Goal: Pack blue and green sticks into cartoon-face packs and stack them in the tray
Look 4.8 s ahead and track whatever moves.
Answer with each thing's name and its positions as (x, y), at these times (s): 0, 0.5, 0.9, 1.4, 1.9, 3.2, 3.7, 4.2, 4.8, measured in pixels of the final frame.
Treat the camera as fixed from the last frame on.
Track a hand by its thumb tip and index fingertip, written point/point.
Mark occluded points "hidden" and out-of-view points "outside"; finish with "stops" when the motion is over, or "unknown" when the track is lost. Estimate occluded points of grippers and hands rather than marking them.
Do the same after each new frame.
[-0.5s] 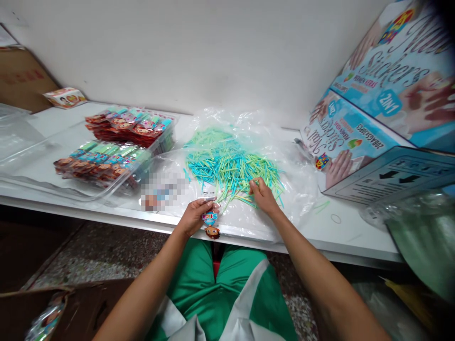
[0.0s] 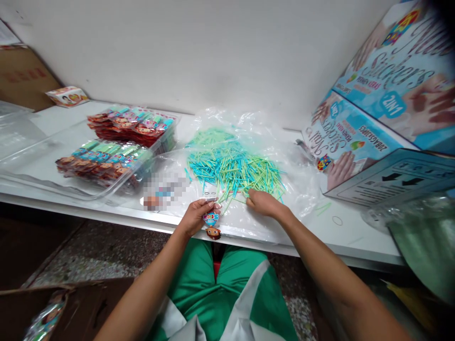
cartoon-face pack: (211, 218) (212, 218) (212, 218) (215, 222) (216, 225) (218, 219) (217, 236) (216, 256) (224, 245)
small bunch of blue and green sticks: hidden (255, 196) (255, 201) (255, 202) (252, 203) (232, 211) (235, 220) (232, 214) (228, 208)
left hand: (214, 205)/(217, 201) (214, 205)/(217, 201) (214, 205)/(218, 199) (218, 209)/(219, 198) (219, 211)/(222, 204) (229, 216)/(228, 219) (234, 223)/(233, 223) (241, 223)/(241, 227) (235, 215)/(237, 218)
right hand: (249, 199)/(250, 199) (252, 197)/(249, 194) (250, 201)/(249, 202) (250, 202)/(249, 202) (247, 203)/(245, 207) (236, 221)/(235, 218) (244, 223)/(227, 197) (222, 205)/(218, 197) (235, 208)/(234, 211)

